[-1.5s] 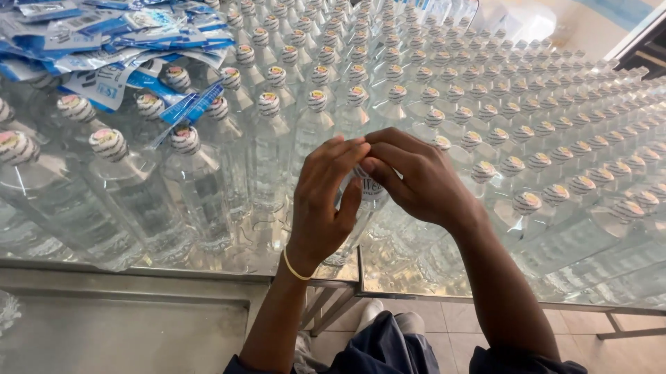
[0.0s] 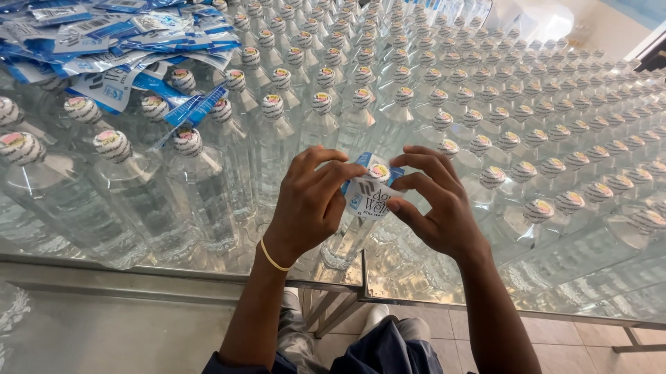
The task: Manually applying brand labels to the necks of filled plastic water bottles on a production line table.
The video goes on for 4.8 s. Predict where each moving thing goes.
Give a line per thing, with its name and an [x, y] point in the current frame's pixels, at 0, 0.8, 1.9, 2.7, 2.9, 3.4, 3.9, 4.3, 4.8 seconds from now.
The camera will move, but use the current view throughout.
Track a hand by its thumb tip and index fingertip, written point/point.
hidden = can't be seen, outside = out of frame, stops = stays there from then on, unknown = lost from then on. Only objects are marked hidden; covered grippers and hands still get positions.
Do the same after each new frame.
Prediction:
blue and white label sleeve: [371, 193] [373, 191] [370, 194] [366, 197] [367, 199] [366, 199] [366, 200] [355, 202] [368, 202]
clear capped water bottle: [356, 218] [356, 218] [356, 218] [355, 223] [353, 225] [355, 220] [356, 223] [347, 233] [359, 225]
left hand: [333, 183]/[364, 171] [355, 216]/[351, 159] [362, 219]/[357, 170] [359, 222]/[352, 167] [359, 221]/[351, 168] [359, 225]/[352, 170] [354, 221]/[354, 175] [337, 207]/[346, 183] [351, 205]/[359, 182]
right hand: [386, 201]/[392, 190] [376, 223]/[394, 164] [374, 225]/[394, 165] [403, 197]/[379, 164] [397, 204]/[381, 170] [385, 231]/[396, 170] [385, 227]/[397, 173] [391, 207]/[363, 184] [394, 201]/[371, 186]

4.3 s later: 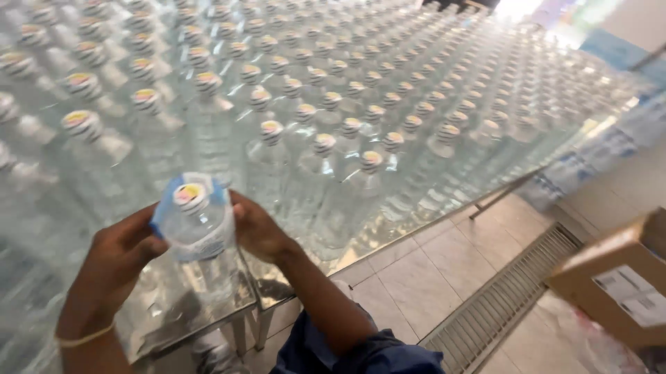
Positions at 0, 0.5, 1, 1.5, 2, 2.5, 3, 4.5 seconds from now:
blue and white label sleeve: [195, 220] [207, 216] [203, 217] [201, 220] [194, 220] [199, 215] [198, 216] [201, 222]
clear capped water bottle: [206, 255] [207, 245] [190, 255] [189, 255] [185, 258] [193, 247] stops
left hand: [170, 238]/[176, 203] [182, 231]/[188, 197] [171, 239]/[168, 197] [154, 263]/[168, 220] [170, 253]/[148, 213] [206, 244]/[160, 195] [207, 251]/[157, 199] [207, 254]/[163, 192]
right hand: [236, 210]/[200, 194] [236, 202]/[204, 196] [232, 244]/[222, 163] [164, 246]/[250, 174] [187, 246]/[240, 175] [236, 225]/[213, 191] [225, 233]/[212, 192] [235, 227]/[218, 194]

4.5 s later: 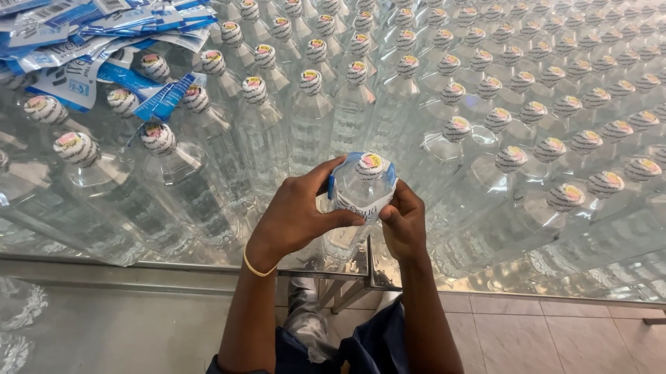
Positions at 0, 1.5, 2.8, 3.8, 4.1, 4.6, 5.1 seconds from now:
left hand: [367, 225]/[346, 157] [365, 234]/[353, 156] [363, 235]/[354, 165] [363, 238]/[354, 161] [361, 236]/[351, 165] [361, 234]/[351, 165] [363, 230]/[345, 160]
right hand: [385, 209]/[378, 173] [335, 243]/[396, 206] [338, 236]/[398, 206] [337, 237]/[393, 208] [335, 236]/[398, 206] stops

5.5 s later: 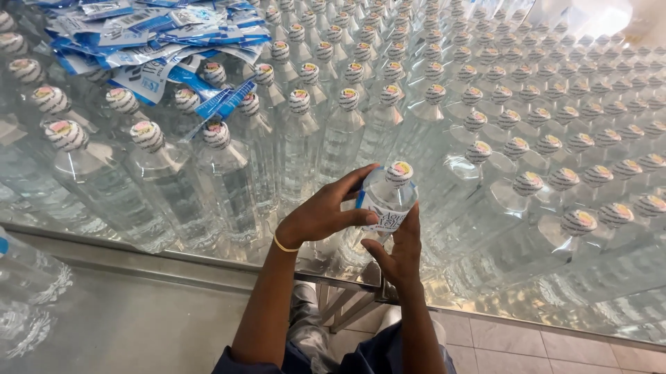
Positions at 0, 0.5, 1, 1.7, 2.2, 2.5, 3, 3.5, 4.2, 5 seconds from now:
blue and white label sleeve: [385, 211] [384, 212] [383, 212] [384, 213] [383, 215] [383, 215] [382, 215] [382, 217] [380, 216] [376, 226]
left hand: [383, 224]/[380, 168] [383, 228]/[382, 170] [381, 227]/[382, 171] [382, 227]/[381, 173] [382, 230]/[380, 173] [381, 230]/[380, 175] [381, 231]/[381, 177] [379, 230]/[380, 177] [377, 228]/[378, 177] [394, 243]/[385, 158]
right hand: [364, 240]/[421, 200] [363, 243]/[420, 198] [363, 245]/[417, 201] [366, 244]/[415, 203] [366, 244]/[410, 210] [366, 244]/[408, 212] [366, 245]/[409, 213] [366, 245]/[407, 212] [365, 244]/[408, 212] [356, 248]/[405, 229]

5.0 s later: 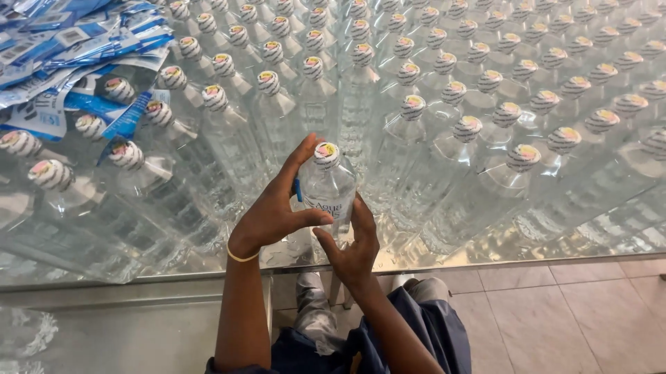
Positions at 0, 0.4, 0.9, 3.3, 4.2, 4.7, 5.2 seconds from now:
blue and white label sleeve: [326, 207] [322, 210] [320, 204] [39, 324] outside stops
clear capped water bottle: [327, 204] [323, 205] [319, 203] [39, 328] [1, 338] stops
clear capped water bottle: [235, 151] [235, 151] [235, 151] [235, 151] [235, 151] [246, 170] [320, 192]
left hand: [336, 221]/[314, 136] [320, 211]/[314, 141] [311, 215]/[311, 150] [346, 331]/[346, 334] unknown
right hand: [318, 232]/[360, 201] [312, 234]/[352, 193] [319, 232]/[346, 185] [71, 369]/[88, 300] [235, 167]/[256, 124] [227, 144]/[244, 130] [302, 145]/[317, 140]

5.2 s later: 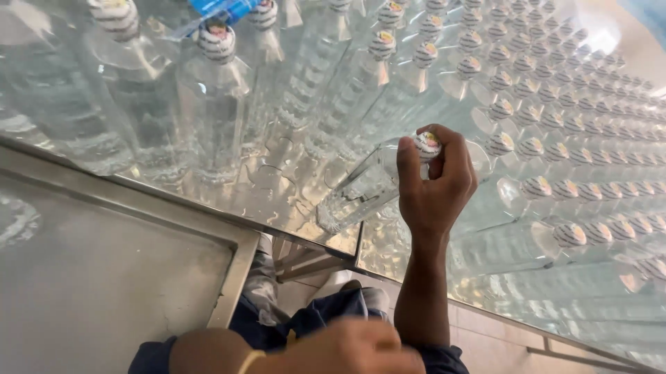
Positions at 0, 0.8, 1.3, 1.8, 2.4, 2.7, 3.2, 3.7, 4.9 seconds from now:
blue and white label sleeve: [224, 8] [256, 5] outside [233, 19] [424, 205] [413, 280] [442, 264] [430, 264] [426, 274]
left hand: outside [235, 20]/[235, 16] [211, 16]/[205, 5] [192, 24]/[206, 16] [400, 176]/[357, 208] [427, 244]/[381, 254] [425, 260]/[406, 253] [429, 250]/[406, 250] [414, 295]/[398, 288]
right hand: [408, 138]/[419, 138] [341, 261]/[340, 248] [298, 277]/[295, 269] [301, 300]/[294, 293] [420, 296]/[423, 258] [418, 273]/[419, 255] [449, 274]/[442, 264] [428, 270]/[413, 280] [415, 270]/[414, 281]

